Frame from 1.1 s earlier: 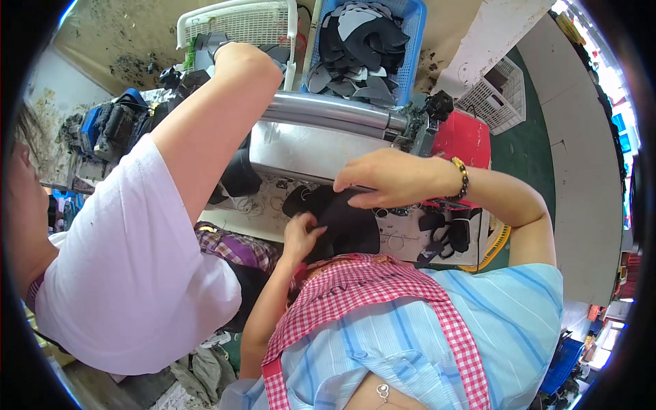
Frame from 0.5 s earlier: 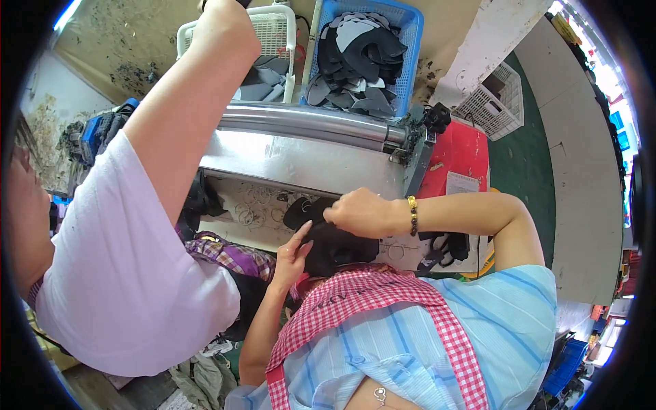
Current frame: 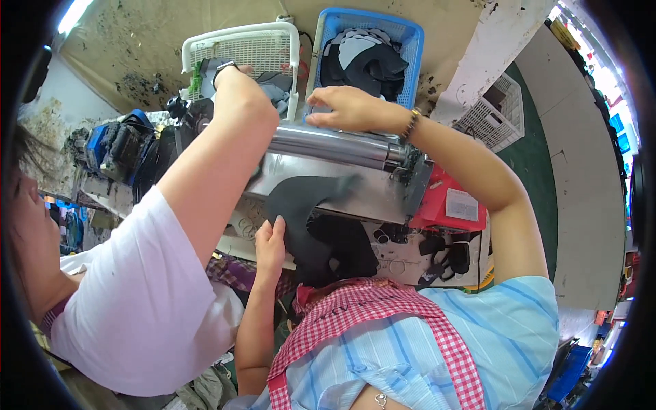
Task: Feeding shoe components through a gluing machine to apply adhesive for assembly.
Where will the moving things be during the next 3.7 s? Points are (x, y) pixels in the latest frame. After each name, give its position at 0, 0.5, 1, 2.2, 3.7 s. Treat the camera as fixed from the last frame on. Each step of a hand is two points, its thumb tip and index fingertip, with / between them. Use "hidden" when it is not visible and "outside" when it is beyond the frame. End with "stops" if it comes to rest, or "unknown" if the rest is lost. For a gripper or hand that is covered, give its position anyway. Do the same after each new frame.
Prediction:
black and grey curved shoe upper piece: (297, 205) (321, 146) (309, 176) (370, 62) (370, 62)
black and grey curved shoe upper piece: (344, 242) (344, 242) (344, 242) (329, 251) (325, 161)
left hand: (280, 213)/(288, 216) (294, 163)/(316, 174) (289, 195)/(295, 200) (293, 270)/(283, 244) (309, 221)/(304, 221)
right hand: (307, 128)/(310, 110) (322, 127)/(324, 119) (309, 133)/(324, 133) (320, 241)/(304, 223) (310, 125)/(316, 119)

